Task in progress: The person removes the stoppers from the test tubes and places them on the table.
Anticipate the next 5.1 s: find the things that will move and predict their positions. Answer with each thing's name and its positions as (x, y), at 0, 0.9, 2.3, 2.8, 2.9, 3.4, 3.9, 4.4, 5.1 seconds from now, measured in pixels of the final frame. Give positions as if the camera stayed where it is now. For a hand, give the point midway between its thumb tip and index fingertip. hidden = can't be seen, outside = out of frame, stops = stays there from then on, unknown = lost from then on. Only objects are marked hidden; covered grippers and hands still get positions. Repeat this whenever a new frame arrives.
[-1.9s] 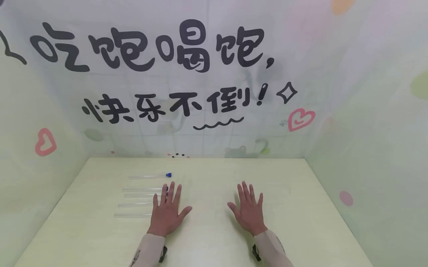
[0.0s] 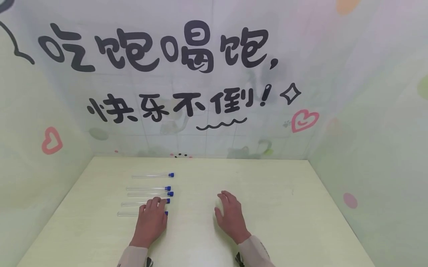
clear test tube: (140, 214) (140, 214) (141, 216) (148, 215) (149, 214) (157, 215) (166, 214) (171, 215) (172, 216)
blue stopper: (167, 213) (167, 213) (167, 214) (174, 213) (175, 213) (183, 214) (191, 215) (197, 215) (199, 216)
left hand: (160, 207) (147, 210) (147, 217) (153, 214) (155, 214) (163, 215) (171, 215) (176, 215) (178, 216)
right hand: (211, 201) (196, 205) (189, 207) (189, 209) (189, 209) (187, 211) (189, 211) (189, 215) (192, 216)

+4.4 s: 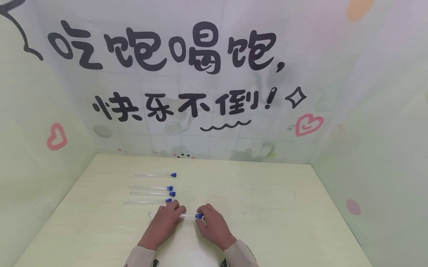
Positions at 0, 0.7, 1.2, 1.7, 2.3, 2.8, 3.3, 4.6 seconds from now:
blue stopper: (199, 216) (201, 217) (201, 219) (202, 218) (206, 217) (209, 216) (210, 216) (244, 216)
left hand: (178, 215) (180, 217) (180, 220) (181, 224) (185, 221) (186, 215) (185, 214) (170, 218)
right hand: (192, 216) (194, 217) (194, 219) (196, 219) (201, 217) (202, 217) (203, 216) (236, 217)

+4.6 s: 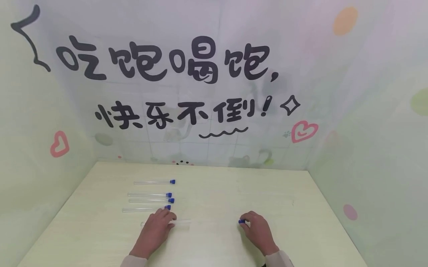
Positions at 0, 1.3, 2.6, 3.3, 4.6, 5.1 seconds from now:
blue stopper: (242, 221) (243, 229) stops
left hand: (169, 222) (167, 232) (170, 231) (165, 220) (154, 211) (151, 212)
right hand: (234, 222) (235, 230) (231, 228) (223, 219) (199, 210) (193, 210)

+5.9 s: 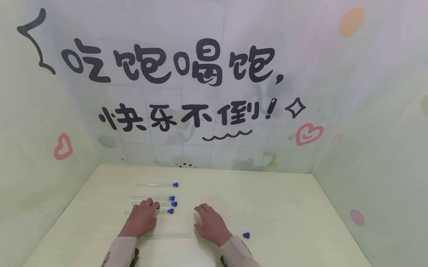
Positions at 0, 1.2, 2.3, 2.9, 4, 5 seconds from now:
clear test tube: (146, 212) (147, 214) (154, 211) (163, 211) (170, 213) (175, 218)
blue stopper: (171, 211) (169, 214) (178, 211) (187, 212) (195, 215) (201, 217)
left hand: (152, 213) (149, 213) (157, 211) (165, 211) (171, 214) (177, 219)

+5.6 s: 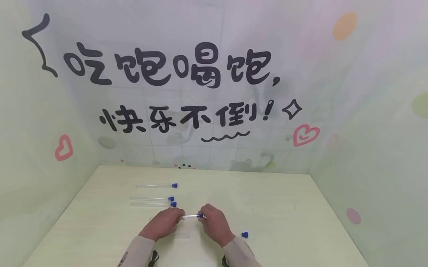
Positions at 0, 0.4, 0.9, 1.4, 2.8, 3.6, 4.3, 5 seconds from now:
clear test tube: (175, 217) (175, 216) (175, 216) (175, 216) (173, 215) (171, 214) (164, 215) (162, 218)
blue stopper: (200, 216) (200, 214) (201, 214) (201, 215) (210, 213) (224, 210) (233, 209) (240, 212)
left hand: (177, 219) (178, 218) (178, 216) (179, 216) (177, 215) (173, 214) (168, 214) (165, 217)
right hand: (194, 216) (195, 215) (194, 215) (194, 215) (203, 213) (217, 211) (226, 209) (233, 213)

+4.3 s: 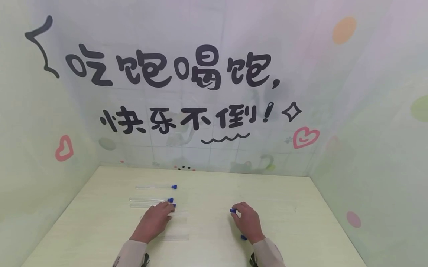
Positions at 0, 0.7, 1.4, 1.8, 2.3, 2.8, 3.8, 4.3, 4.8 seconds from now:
clear test tube: (164, 216) (161, 220) (159, 223) stops
blue stopper: (233, 211) (240, 214) (242, 219) stops
left hand: (167, 215) (164, 218) (162, 221) (161, 222) (163, 221) (164, 219) (164, 209) (160, 205) (156, 204)
right hand: (226, 211) (233, 215) (235, 220) (236, 222) (235, 221) (233, 217) (216, 206) (206, 203) (194, 204)

